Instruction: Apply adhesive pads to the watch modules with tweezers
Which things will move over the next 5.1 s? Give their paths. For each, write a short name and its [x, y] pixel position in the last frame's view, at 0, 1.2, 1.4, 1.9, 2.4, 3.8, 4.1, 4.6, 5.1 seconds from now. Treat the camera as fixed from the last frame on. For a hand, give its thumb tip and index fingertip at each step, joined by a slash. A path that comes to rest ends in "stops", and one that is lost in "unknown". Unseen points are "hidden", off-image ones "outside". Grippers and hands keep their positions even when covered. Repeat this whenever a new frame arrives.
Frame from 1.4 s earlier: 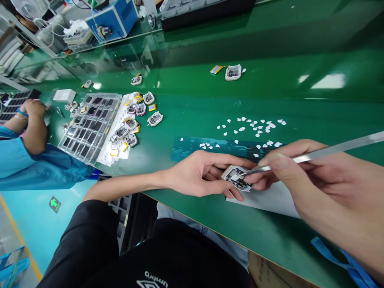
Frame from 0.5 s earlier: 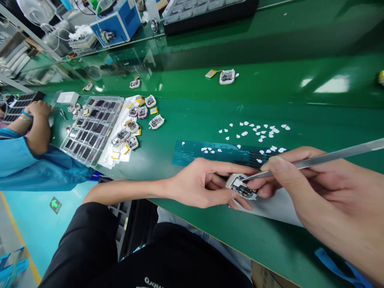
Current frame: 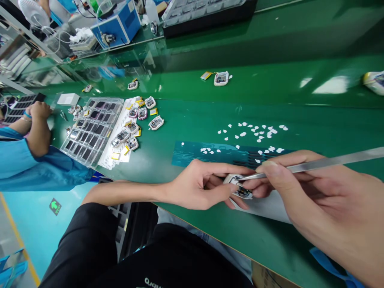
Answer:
metal tweezers: [312, 166] [291, 165] [306, 161] [318, 199] [268, 227] [269, 219] [281, 211] [283, 238] [272, 236]
white watch module with battery: [239, 186] [239, 181] [243, 191] [219, 144] [215, 148] [223, 147] [219, 143] [190, 105] [183, 90]
left hand: [241, 190]/[257, 172] [232, 176]/[236, 176] [229, 189]/[239, 196] [219, 144]/[217, 147] [222, 151]/[200, 155] [226, 154]/[216, 140] [233, 156]/[212, 139] [187, 111]/[187, 99] [179, 85]/[186, 78]
right hand: [262, 162]/[257, 185] [265, 158]/[257, 162] [272, 155]/[261, 149] [270, 183]/[261, 158] [256, 202]/[227, 183] [249, 189]/[233, 171] [254, 193]/[241, 176] [245, 188]/[246, 192] [239, 194]/[230, 193]

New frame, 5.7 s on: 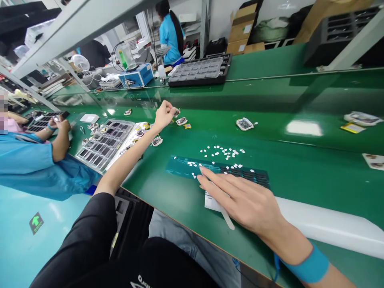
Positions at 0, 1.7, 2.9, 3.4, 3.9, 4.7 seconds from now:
metal tweezers: [219, 205] [225, 191] [226, 180] hidden hidden [225, 187]
white watch module with battery: [176, 112] [203, 168] [202, 172] [206, 179] [205, 181] [204, 174]
left hand: [176, 110]/[176, 107] [207, 167]/[214, 165] [204, 168]/[213, 172] [209, 176]/[216, 178] [209, 179]/[212, 180] [209, 174]/[207, 170]
right hand: [212, 184]/[202, 179] [229, 179]/[208, 164] [210, 173]/[214, 176] unknown

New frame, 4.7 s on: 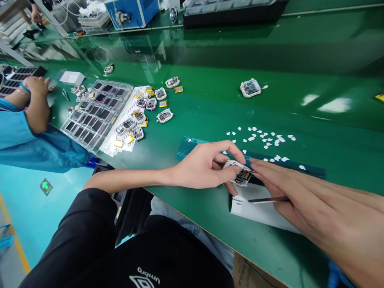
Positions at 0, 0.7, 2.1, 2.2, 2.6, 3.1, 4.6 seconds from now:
metal tweezers: [276, 199] [266, 207] [327, 177] [308, 175] [298, 171] [290, 172] [289, 169]
white watch module with battery: [238, 173] [232, 171] [225, 204] [223, 205] [221, 202] [221, 197] [221, 190]
left hand: [245, 172]/[241, 165] [241, 174]/[236, 172] [225, 208]/[232, 216] [223, 206]/[227, 214] [226, 203]/[226, 208] [225, 202]/[229, 206] [227, 193]/[230, 198]
right hand: [270, 184]/[260, 162] [259, 184]/[251, 160] [330, 147]/[287, 184] [299, 153]/[272, 184] [285, 160]/[263, 184] [268, 167]/[253, 186] [268, 162]/[256, 181]

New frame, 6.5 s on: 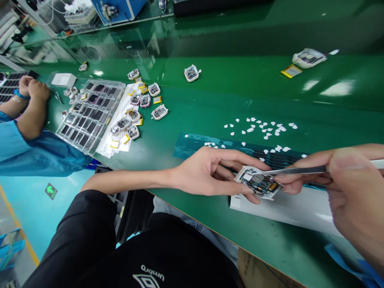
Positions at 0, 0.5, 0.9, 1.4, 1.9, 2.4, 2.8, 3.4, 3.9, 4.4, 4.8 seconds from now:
metal tweezers: hidden [318, 171] [314, 166] [311, 162] [298, 173] [335, 171] [315, 209] [273, 206] [271, 203] [289, 203] [289, 216]
white watch module with battery: [259, 183] [257, 179] hidden [261, 178] [255, 177] [205, 103] [234, 127] hidden hidden hidden [176, 98]
left hand: [256, 196]/[274, 172] [256, 186]/[268, 173] [242, 153]/[247, 146] [239, 172]/[245, 173] [238, 169]/[243, 173] [201, 109]/[205, 108] [224, 125]/[222, 129] [240, 135]/[212, 137] [235, 140]/[224, 130] [242, 140]/[225, 125] [193, 97]/[185, 87]

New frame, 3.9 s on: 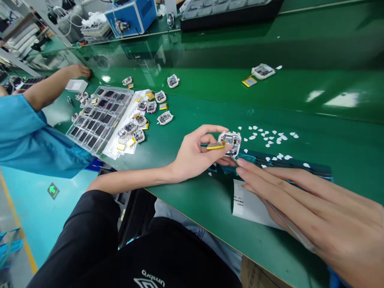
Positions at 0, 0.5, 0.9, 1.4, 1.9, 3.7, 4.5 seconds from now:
metal tweezers: [273, 208] [290, 208] [289, 218] [284, 246] [275, 228] [296, 197] [305, 186]
white watch module with battery: hidden hidden [181, 107] [185, 100] [176, 79] stops
white watch module with battery: [173, 81] [173, 81] [173, 81] [173, 81] hidden [247, 176] [245, 181]
left hand: [238, 147]/[228, 137] [245, 147]/[229, 132] [198, 104]/[190, 95] [205, 111]/[201, 102] unknown
right hand: [265, 189]/[250, 174] [263, 178]/[261, 166] [267, 179]/[265, 197] unknown

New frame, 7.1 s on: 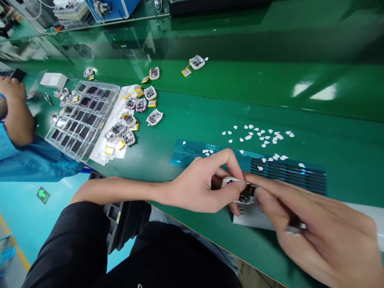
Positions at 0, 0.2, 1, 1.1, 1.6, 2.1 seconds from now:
metal tweezers: [297, 229] [303, 222] [325, 201] [319, 198] [292, 181] [284, 171]
white watch module with battery: [240, 190] [236, 191] [264, 236] hidden hidden hidden
left hand: [249, 193]/[238, 180] [246, 197]/[240, 188] [257, 238]/[251, 234] [254, 249]/[237, 249] [249, 228]/[242, 231] [235, 220]/[234, 221]
right hand: [266, 196]/[245, 169] [253, 184]/[245, 193] [334, 176]/[292, 194] [340, 182]/[296, 197] [275, 174]/[272, 198] [253, 172]/[262, 200]

